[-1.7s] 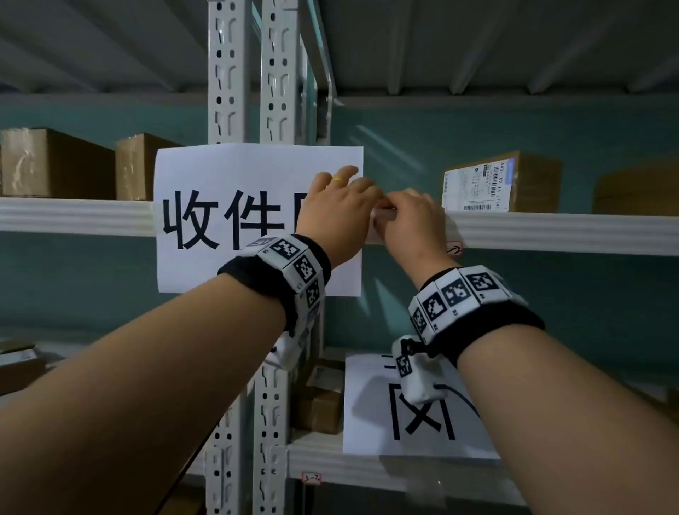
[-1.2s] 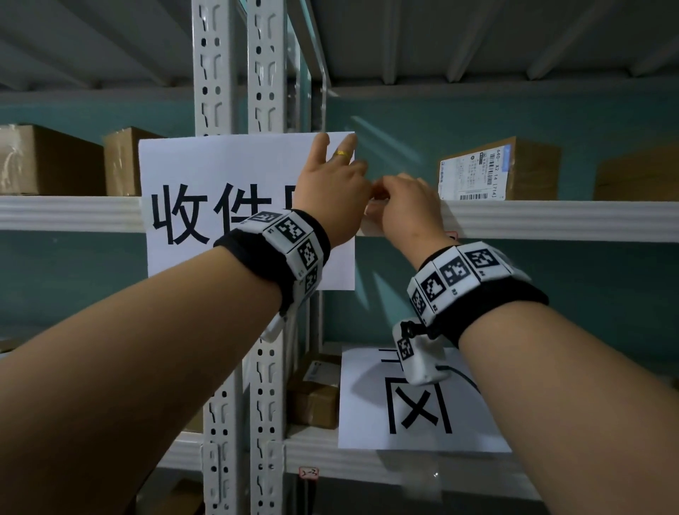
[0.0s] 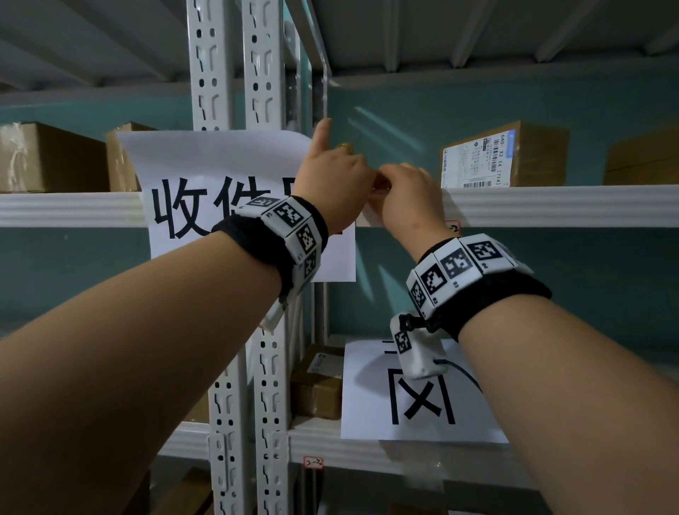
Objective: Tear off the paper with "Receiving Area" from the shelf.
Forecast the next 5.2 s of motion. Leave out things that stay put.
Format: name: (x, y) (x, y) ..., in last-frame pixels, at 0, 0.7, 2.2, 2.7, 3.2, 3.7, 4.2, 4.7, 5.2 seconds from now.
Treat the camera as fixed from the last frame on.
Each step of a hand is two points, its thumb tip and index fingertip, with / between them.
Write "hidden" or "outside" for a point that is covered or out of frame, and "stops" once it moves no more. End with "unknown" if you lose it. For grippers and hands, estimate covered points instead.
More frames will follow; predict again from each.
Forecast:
white paper sign reading 收件区 (Receiving Area): (246, 202) (239, 195) (234, 183) (243, 194) (246, 203) (246, 200) (243, 197) (243, 195) (240, 188)
left hand: (362, 177)/(362, 187) (355, 178)/(344, 192) (351, 177)/(342, 191) (353, 181)/(352, 190) (364, 177)/(357, 199) (362, 183)/(361, 191) stops
right hand: (371, 185)/(371, 186) (368, 185)/(360, 182) (381, 188)/(370, 181) (379, 189)/(371, 189) (381, 188)/(374, 188) stops

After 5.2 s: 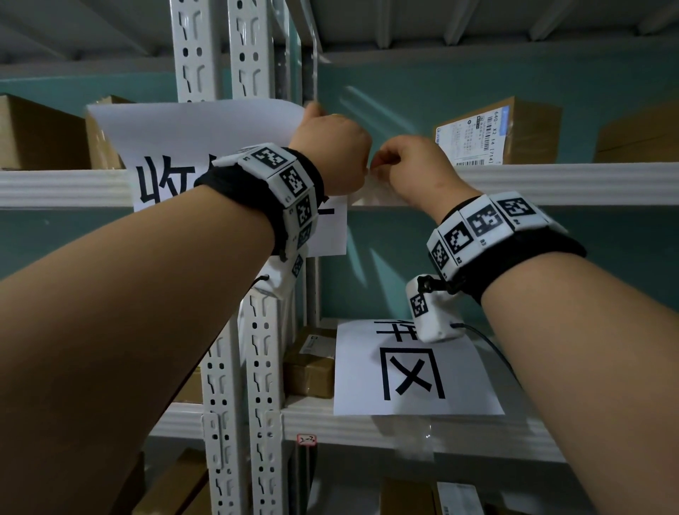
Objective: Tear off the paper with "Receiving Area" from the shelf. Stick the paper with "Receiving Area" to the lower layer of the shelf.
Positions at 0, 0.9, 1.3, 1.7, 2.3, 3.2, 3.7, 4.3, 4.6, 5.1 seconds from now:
white paper sign reading 收件区 (Receiving Area): (228, 165) (225, 161) (229, 165) (235, 169) (230, 188) (222, 216) (192, 236) (121, 276) (113, 277) (165, 269)
left hand: (360, 156)/(348, 168) (357, 152)/(343, 168) (363, 151)/(361, 155) (340, 167)/(355, 143) (291, 178)/(303, 127) (243, 226)/(266, 205) (241, 236)/(260, 209) (82, 179)/(95, 161) (85, 189)/(96, 159) (112, 176)/(132, 161)
right hand: (378, 165)/(369, 163) (372, 166)/(365, 164) (372, 169)/(371, 162) (374, 166)/(370, 152) (319, 152)/(312, 137) (331, 225)/(341, 234) (300, 190)/(317, 177) (106, 162)/(119, 151) (86, 154)/(104, 141) (98, 161)/(119, 158)

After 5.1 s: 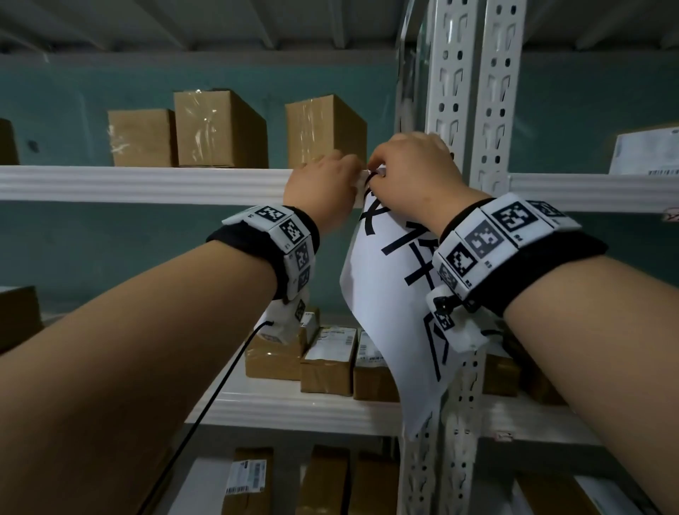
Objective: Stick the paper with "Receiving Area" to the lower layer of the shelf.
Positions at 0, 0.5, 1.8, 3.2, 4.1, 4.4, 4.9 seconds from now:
white paper sign reading 收件区 (Receiving Area): (405, 271) (402, 271) (406, 278) (412, 299) (387, 299) (397, 301) (415, 305)
left hand: (351, 177)/(360, 162) (341, 167)/(349, 168) (344, 159)/(351, 162) (347, 168)/(347, 171) (347, 161)/(348, 163) (351, 169)/(355, 167) (351, 171)/(364, 138)
right hand: (370, 164)/(368, 160) (364, 161)/(366, 159) (368, 159)/(364, 158) (363, 169)/(360, 166) (366, 162)/(357, 167) (373, 168)/(366, 173) (391, 174)/(378, 164)

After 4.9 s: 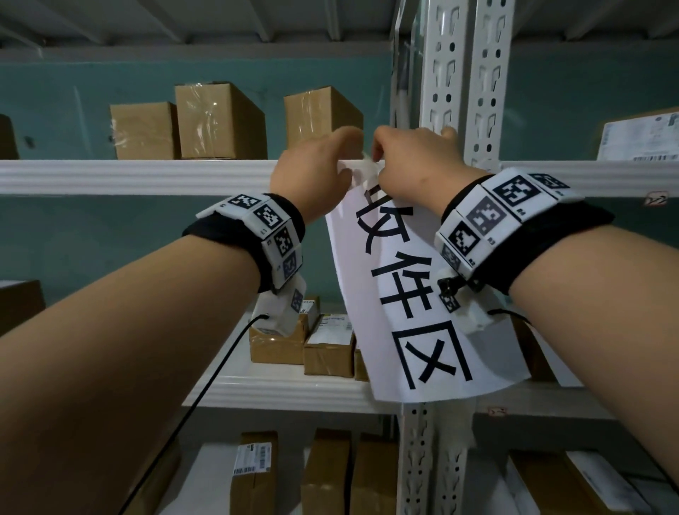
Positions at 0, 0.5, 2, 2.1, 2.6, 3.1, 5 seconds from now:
white paper sign reading 收件区 (Receiving Area): (412, 287) (455, 304) (539, 356) (553, 370) (570, 465) outside outside
left hand: (349, 160)/(361, 128) (393, 216)/(347, 179) (490, 292)/(489, 284) (503, 319)/(499, 310) (504, 418)/(499, 408) outside unknown
right hand: (387, 163)/(375, 153) (454, 156)/(427, 132) (674, 313)/(658, 298) outside/(671, 308) (670, 395)/(661, 388) (593, 492)/(581, 486) (606, 459)/(611, 455)

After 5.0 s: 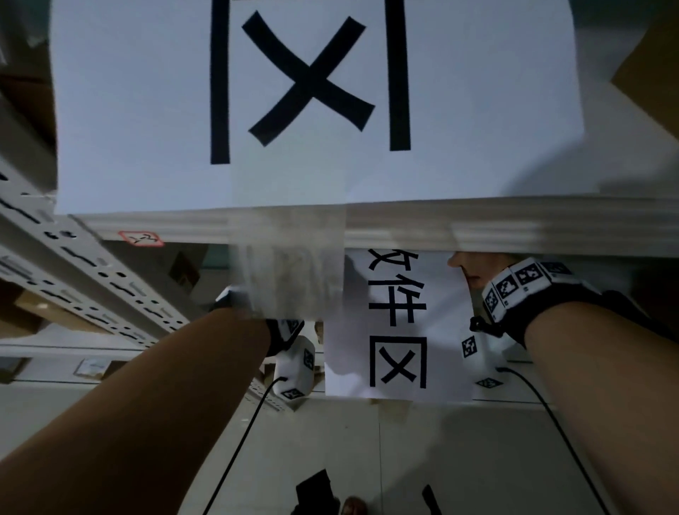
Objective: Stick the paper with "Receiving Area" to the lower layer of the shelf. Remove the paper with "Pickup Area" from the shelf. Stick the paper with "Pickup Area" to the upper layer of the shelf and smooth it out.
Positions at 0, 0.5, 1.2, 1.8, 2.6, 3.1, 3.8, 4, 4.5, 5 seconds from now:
white paper sign reading 收件区 (Receiving Area): (398, 306) (397, 296) (396, 279) stops
white paper sign reading 取件区 (Pickup Area): (313, 69) (313, 69) (313, 69) (296, 27) (309, 20) outside outside hidden hidden hidden

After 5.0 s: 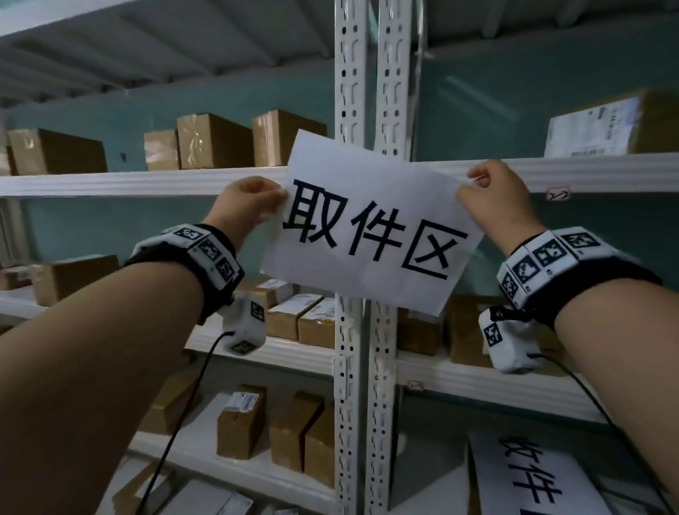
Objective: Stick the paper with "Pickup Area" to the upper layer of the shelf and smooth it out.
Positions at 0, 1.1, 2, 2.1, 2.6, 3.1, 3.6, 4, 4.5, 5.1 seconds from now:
white paper sign reading 取件区 (Pickup Area): (373, 228) (375, 185) (386, 170) (384, 170) (385, 171) (387, 171) (384, 172) (384, 171) (384, 171) (377, 170)
left hand: (286, 192)/(285, 196) (276, 154)/(277, 156) (272, 166)/(275, 163) (269, 163)/(273, 159) (273, 160)/(265, 156) (277, 165)/(268, 159) (276, 166)/(268, 163) (278, 167)/(250, 166) (267, 167)/(249, 152) (417, 194)/(425, 157)
right hand: (463, 188)/(466, 178) (449, 215)/(444, 213) (479, 164)/(478, 161) (477, 163)/(475, 160) (479, 163)/(487, 153) (480, 163)/(494, 149) (475, 163)/(495, 151) (475, 165)/(507, 139) (493, 166)/(509, 141) (431, 179)/(433, 146)

